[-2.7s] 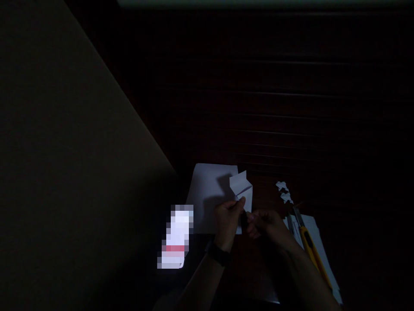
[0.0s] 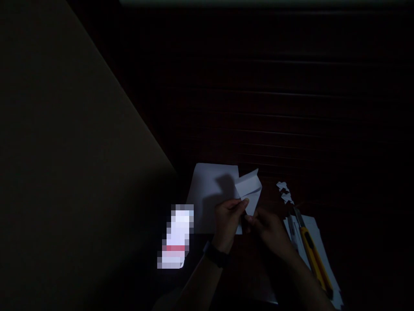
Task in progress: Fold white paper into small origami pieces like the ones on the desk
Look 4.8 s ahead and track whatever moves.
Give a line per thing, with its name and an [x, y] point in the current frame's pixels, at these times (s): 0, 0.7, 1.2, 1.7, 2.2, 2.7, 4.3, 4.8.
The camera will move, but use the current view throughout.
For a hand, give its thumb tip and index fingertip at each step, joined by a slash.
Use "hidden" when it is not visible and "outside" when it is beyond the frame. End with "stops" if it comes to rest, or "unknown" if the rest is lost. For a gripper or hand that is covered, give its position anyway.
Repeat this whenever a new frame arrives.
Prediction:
folded white paper: [250, 192] [254, 196] [258, 197] [269, 192] [269, 196] [266, 197] [261, 198] [264, 197]
left hand: [248, 201]/[249, 207] [251, 205]/[251, 208] [254, 207]/[255, 208] [261, 216]/[260, 219] [261, 216]/[261, 222] [260, 215]/[262, 221] [257, 211]/[258, 218] [267, 218]/[265, 215]
right hand: [250, 216]/[251, 224] [254, 214]/[257, 223] [256, 212]/[261, 222] [264, 207]/[269, 215] [262, 210]/[266, 221] [263, 211]/[269, 221] [273, 205]/[276, 211] [276, 204]/[282, 213]

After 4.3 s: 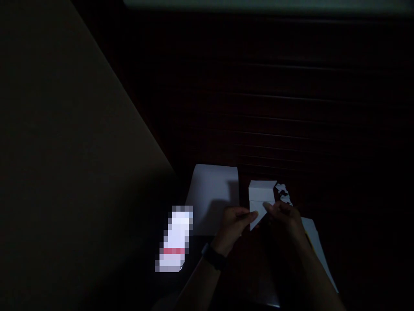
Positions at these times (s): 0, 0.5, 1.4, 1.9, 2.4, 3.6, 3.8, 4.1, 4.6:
folded white paper: [261, 200] [264, 199] [278, 191] [253, 210] [251, 201] [256, 221] [259, 228] [267, 236] [273, 238]
left hand: [257, 213]/[258, 220] [267, 220]/[265, 217] [249, 207]/[250, 206] [249, 204]/[259, 207] [246, 204]/[254, 213] [245, 203]/[244, 202] [247, 207]/[248, 214] [249, 209]/[251, 214] [248, 213]/[251, 218]
right hand: [272, 207]/[276, 213] [276, 206]/[281, 215] [286, 200]/[289, 211] [265, 208]/[265, 221] [265, 205]/[257, 207] [263, 217]/[259, 206] [265, 218]/[260, 208] [266, 223]/[260, 214] [272, 225]/[262, 221]

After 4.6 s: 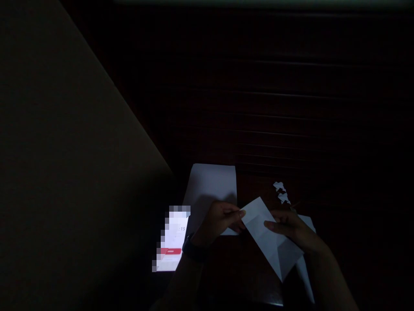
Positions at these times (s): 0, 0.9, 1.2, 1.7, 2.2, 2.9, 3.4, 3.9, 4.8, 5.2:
folded white paper: [271, 238] [274, 243] [268, 238] [274, 237] [280, 242] [274, 239] [272, 243] [275, 244] [254, 220] [251, 220]
left hand: [245, 213]/[249, 217] [242, 219]/[246, 214] [242, 214]/[246, 211] [244, 213]/[247, 216] [242, 217]/[248, 215] [252, 221]/[253, 214] [255, 221]/[255, 216] [249, 218]/[252, 213] [246, 205]/[247, 209] [245, 205]/[241, 198]
right hand: [269, 224]/[260, 220] [272, 231]/[265, 228] [268, 229]/[263, 226] [271, 220]/[262, 218] [274, 224]/[265, 214] [270, 222]/[261, 210] [268, 226]/[258, 213] [269, 224]/[260, 216] [262, 208]/[256, 201] [261, 209]/[254, 206]

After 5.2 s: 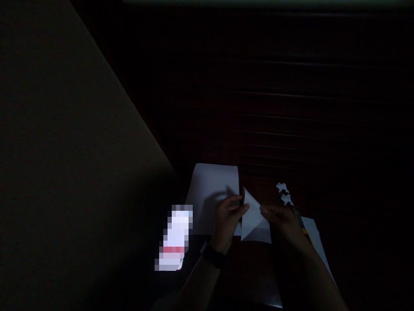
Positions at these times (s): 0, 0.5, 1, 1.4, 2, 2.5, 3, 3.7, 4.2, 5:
folded white paper: [254, 220] [252, 220] [248, 213] [245, 213] [249, 228] [249, 230] [249, 230] [249, 224] [249, 225] [254, 228]
left hand: [248, 205]/[243, 198] [247, 204]/[242, 200] [244, 202]/[243, 194] [246, 201]/[243, 194] [255, 218]/[256, 211] [256, 219]/[258, 212] [255, 219]/[257, 214] [253, 214]/[257, 213] [253, 215]/[256, 212] [258, 212]/[263, 208]
right hand: [264, 209]/[256, 206] [262, 210]/[254, 206] [258, 209]/[252, 201] [252, 212]/[245, 204] [271, 212]/[268, 209] [268, 213]/[265, 212] [266, 211]/[265, 210] [266, 210]/[266, 207] [265, 210]/[265, 209] [266, 203]/[262, 204]

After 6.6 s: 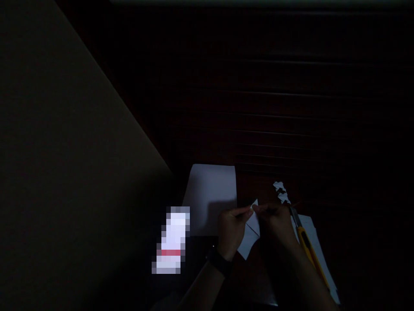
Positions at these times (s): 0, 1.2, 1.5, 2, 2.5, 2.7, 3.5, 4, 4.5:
folded white paper: [250, 230] [249, 245] [246, 244] [252, 245] [239, 232] [234, 225] [251, 245] [254, 222] [247, 215]
left hand: [252, 210]/[251, 206] [246, 206]/[249, 211] [245, 205]/[247, 209] [248, 207]/[250, 213] [229, 197]/[232, 200] [226, 193]/[228, 197] [242, 204]/[245, 209] [253, 210]/[252, 203] [242, 203]/[242, 197]
right hand: [257, 208]/[256, 208] [248, 222]/[252, 230] [248, 223]/[250, 231] [252, 222]/[258, 232] [254, 224]/[256, 234] [268, 212]/[266, 220] [252, 222]/[252, 231] [262, 205]/[260, 209] [256, 212]/[252, 196]

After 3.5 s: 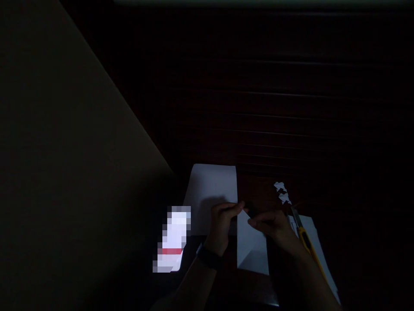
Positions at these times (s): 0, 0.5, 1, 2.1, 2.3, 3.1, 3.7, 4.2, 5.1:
folded white paper: [252, 244] [255, 221] [247, 214] [253, 224] [253, 224] [249, 220] [244, 232] [243, 234] [244, 230]
left hand: [243, 204]/[246, 208] [253, 209]/[253, 203] [242, 202]/[242, 196] [250, 210]/[252, 204] [251, 210]/[253, 204] [246, 206]/[247, 201] [248, 207]/[247, 217] [247, 204]/[241, 218] [244, 203]/[240, 215]
right hand: [252, 221]/[252, 230] [263, 205]/[261, 208] [257, 212]/[252, 195] [263, 211]/[259, 212] [262, 211]/[259, 214] [257, 210]/[259, 220] [255, 217]/[256, 227] [252, 219]/[258, 231] [254, 217]/[254, 224]

